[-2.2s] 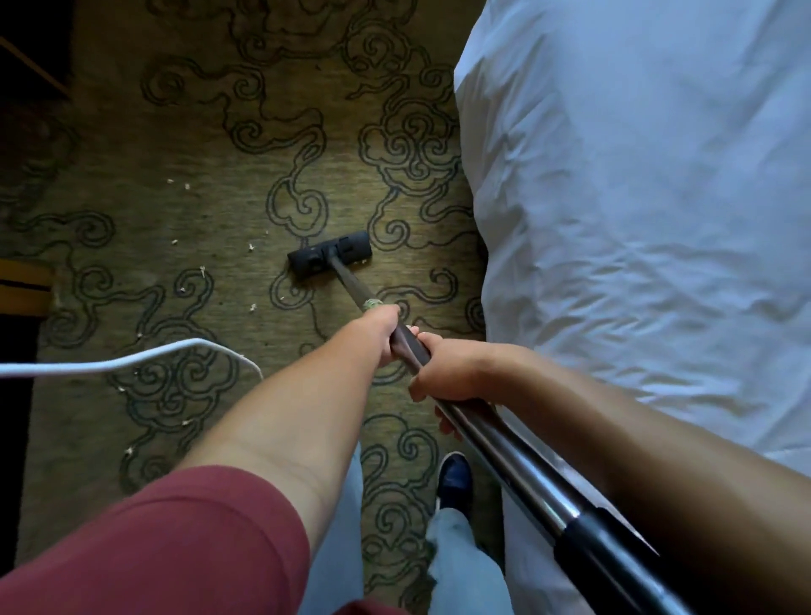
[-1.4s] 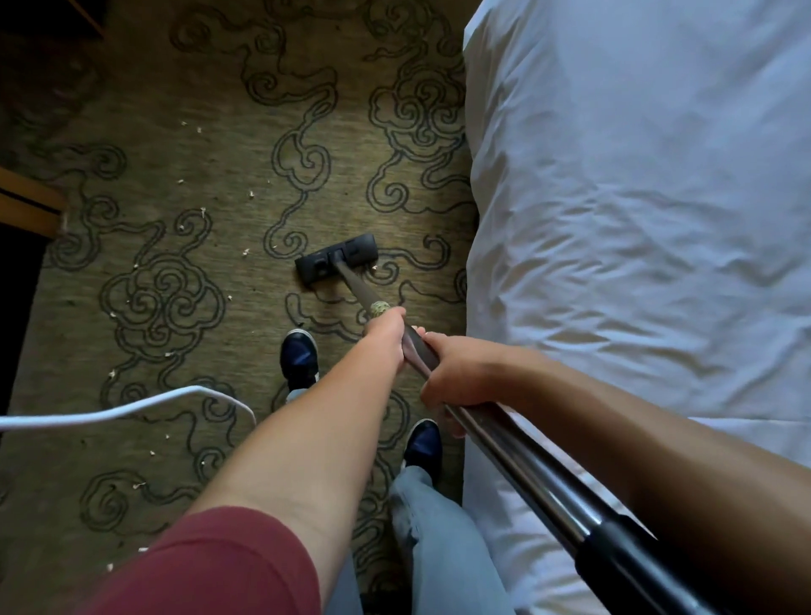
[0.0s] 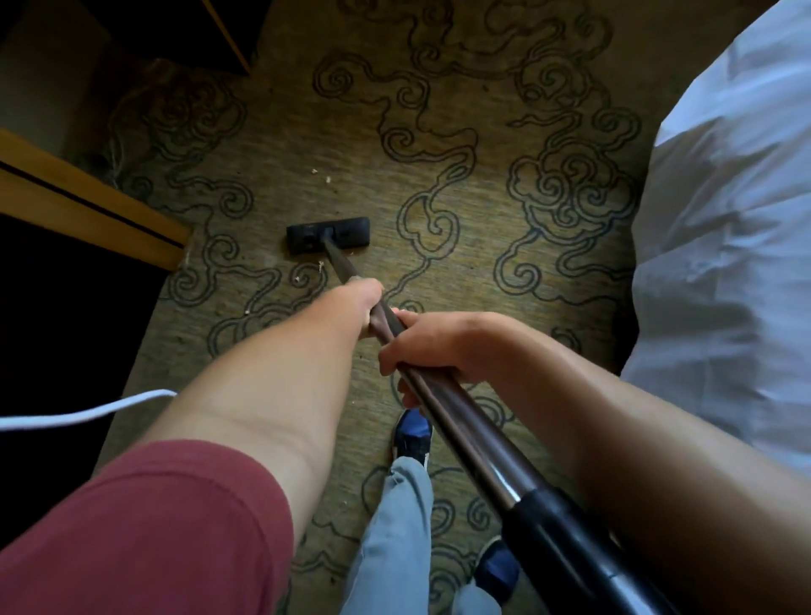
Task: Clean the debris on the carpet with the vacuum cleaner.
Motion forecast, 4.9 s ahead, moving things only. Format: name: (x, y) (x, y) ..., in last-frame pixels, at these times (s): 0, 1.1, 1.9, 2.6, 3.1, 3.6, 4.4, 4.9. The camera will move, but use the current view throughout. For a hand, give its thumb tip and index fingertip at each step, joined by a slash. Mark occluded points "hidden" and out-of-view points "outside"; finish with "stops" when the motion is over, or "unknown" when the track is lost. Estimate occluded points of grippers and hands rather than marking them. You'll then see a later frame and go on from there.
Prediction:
metal vacuum wand with black floor nozzle: (389, 328) (532, 534) (323, 164) (343, 308) (448, 522) (525, 579) outside (603, 598)
left hand: (379, 290)/(385, 304) (492, 433)/(507, 458) (324, 140)/(328, 156) (350, 268)/(355, 288) (427, 438)/(439, 463) (496, 472)/(495, 486) outside (589, 508)/(581, 511)
right hand: (388, 367)/(379, 337) outside/(547, 561) (312, 166)/(314, 140) (331, 340)/(344, 277) outside/(450, 504) outside outside outside

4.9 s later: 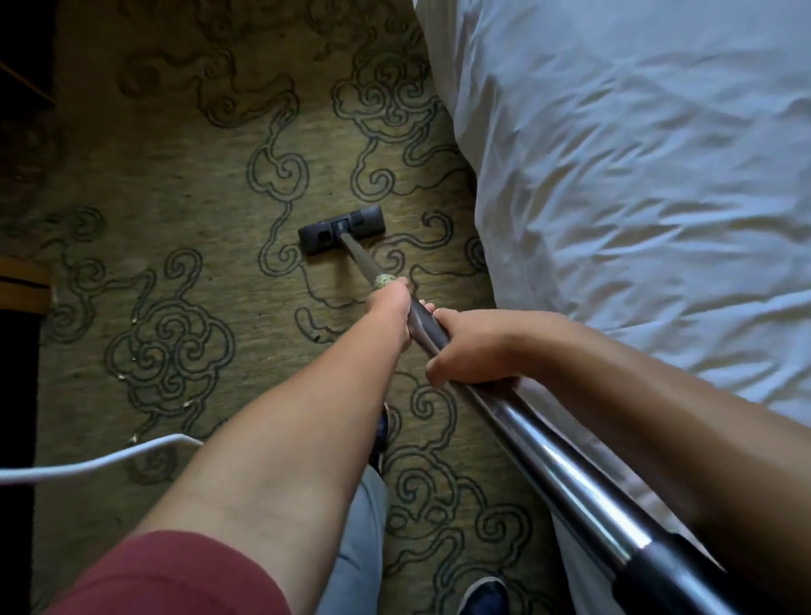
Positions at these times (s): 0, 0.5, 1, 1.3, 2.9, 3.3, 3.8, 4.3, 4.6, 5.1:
metal vacuum wand with black floor nozzle: (428, 332) (307, 203) (293, 253) (321, 381) (232, 149) (233, 160) (297, 340) (385, 534) (370, 566) (120, 431)
left hand: (413, 281)/(414, 292) (307, 166)/(309, 185) (288, 218)/(297, 234) (308, 329)/(321, 339) (235, 129)/(254, 144) (241, 143)/(249, 152) (295, 290)/(316, 307) (369, 448)/(388, 461) (350, 461)/(364, 481) (139, 373)/(138, 385)
right hand: (428, 377)/(429, 330) (289, 216)/(309, 190) (276, 280)/(294, 253) (317, 447)/(328, 382) (197, 148)/(206, 144) (203, 155)/(221, 141) (268, 378)/(281, 301) outside/(381, 518) outside/(356, 580) (47, 504)/(74, 441)

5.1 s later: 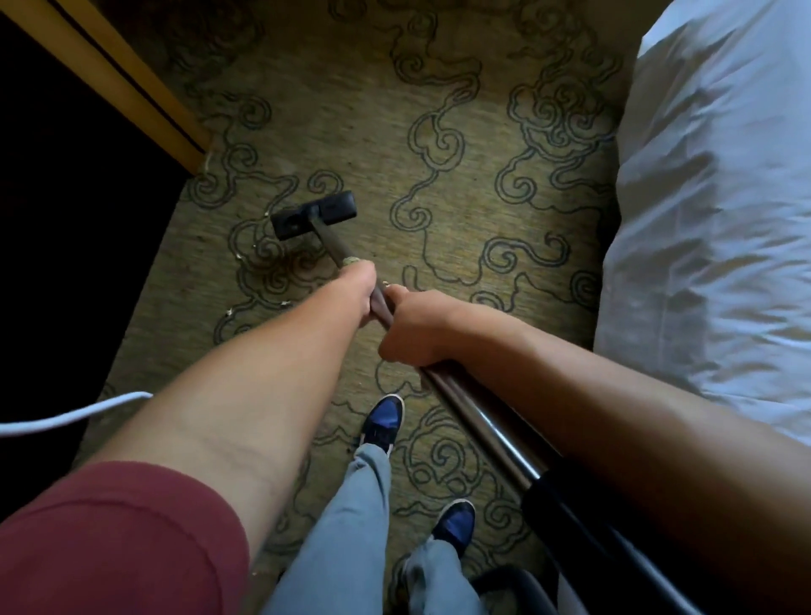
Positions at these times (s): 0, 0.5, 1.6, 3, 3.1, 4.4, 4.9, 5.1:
metal vacuum wand with black floor nozzle: (383, 309) (277, 257) (528, 559) (253, 290) (256, 303) outside outside outside
left hand: (371, 270)/(375, 279) (279, 230)/(285, 242) (502, 482)/(514, 507) (252, 250)/(263, 265) (256, 266)/(264, 281) outside outside outside
right hand: (390, 340)/(388, 304) (277, 270)/(275, 238) outside/(545, 544) (247, 309)/(246, 262) (253, 324)/(254, 278) outside outside outside

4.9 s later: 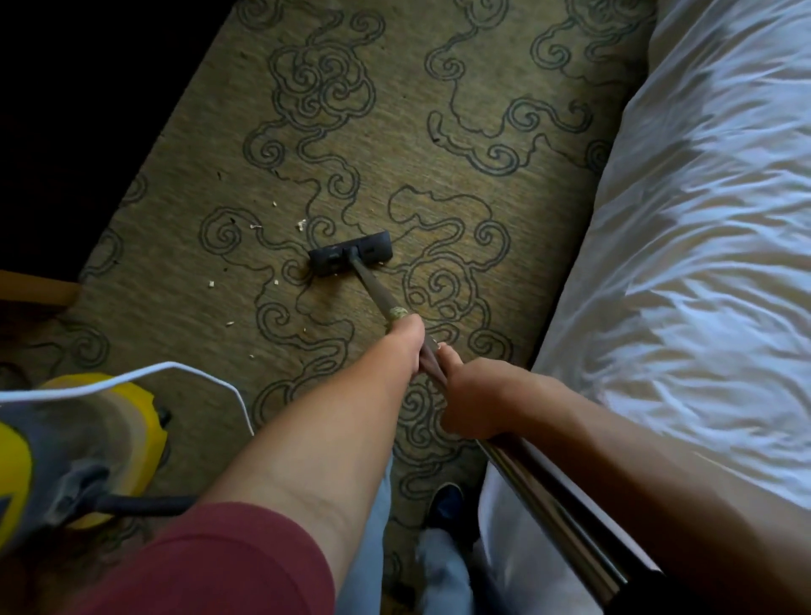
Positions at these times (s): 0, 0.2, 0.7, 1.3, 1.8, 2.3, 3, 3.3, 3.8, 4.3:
metal vacuum wand with black floor nozzle: (432, 365) (450, 405) (454, 433) (320, 264) (236, 201) (268, 287) (333, 469) (343, 503) (198, 357) (193, 360)
left hand: (419, 319)/(426, 336) (432, 349)/(440, 366) (438, 374)/(432, 389) (318, 228)/(320, 244) (248, 172)/(249, 192) (266, 254)/(275, 266) (321, 421)/(332, 426) (325, 441)/(338, 449) (198, 314)/(200, 331) (191, 322)/(211, 336)
right hand: (453, 410)/(444, 331) (479, 460)/(461, 374) (483, 490)/(460, 406) (320, 280)/(315, 225) (217, 211)/(227, 167) (253, 311)/(260, 267) (340, 547)/(334, 472) (353, 596)/(344, 508) (183, 416)/(189, 359) (169, 400)/(179, 353)

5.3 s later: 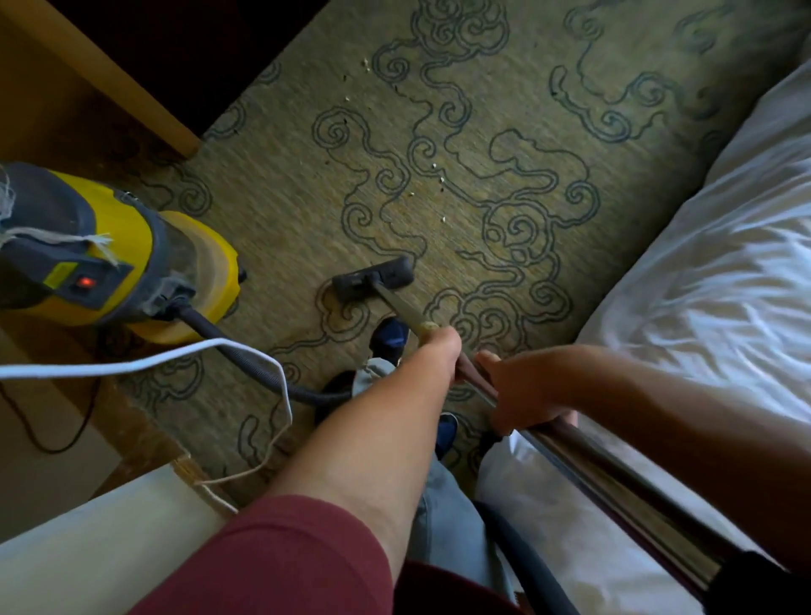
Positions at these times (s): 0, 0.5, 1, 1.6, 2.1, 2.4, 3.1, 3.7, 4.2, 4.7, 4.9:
metal vacuum wand with black floor nozzle: (471, 374) (533, 321) (496, 232) (461, 94) outside (369, 28) (424, 82) (510, 213) (379, 134) (293, 109) (311, 136)
left hand: (452, 329)/(454, 347) (520, 277)/(515, 293) (494, 199)/(483, 220) (464, 73)/(456, 99) outside (376, 18)/(378, 39) (418, 70)/(427, 95) (494, 193)/(502, 206) (366, 110)/(377, 126) (296, 102)/(297, 109) (308, 120)/(322, 144)
right hand: (495, 427)/(481, 357) (545, 367)/(546, 298) (507, 245)/(511, 197) (462, 76)/(470, 45) outside (363, 9)/outside (427, 59)/(430, 42) (537, 225)/(528, 201) (383, 131)/(379, 89) (289, 101)/(292, 85) (311, 131)/(309, 95)

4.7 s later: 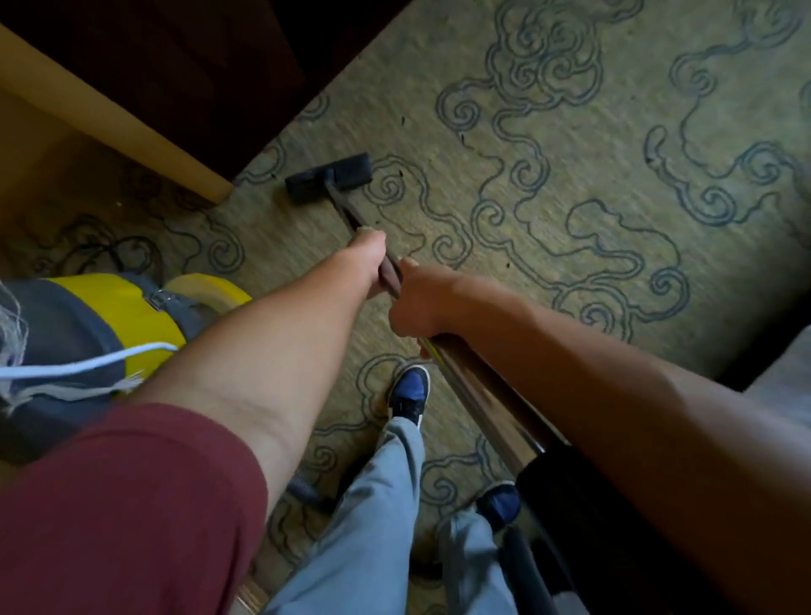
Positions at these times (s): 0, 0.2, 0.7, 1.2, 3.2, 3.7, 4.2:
metal vacuum wand with black floor nozzle: (390, 278) (410, 311) (497, 478) outside outside outside (569, 503)
left hand: (383, 240)/(387, 259) (397, 265)/(412, 293) (478, 409)/(484, 427) (566, 546)/(561, 542) unknown
right hand: (403, 310)/(398, 262) (430, 354)/(420, 278) (533, 554)/(517, 453) outside outside/(594, 588) outside outside/(616, 515)

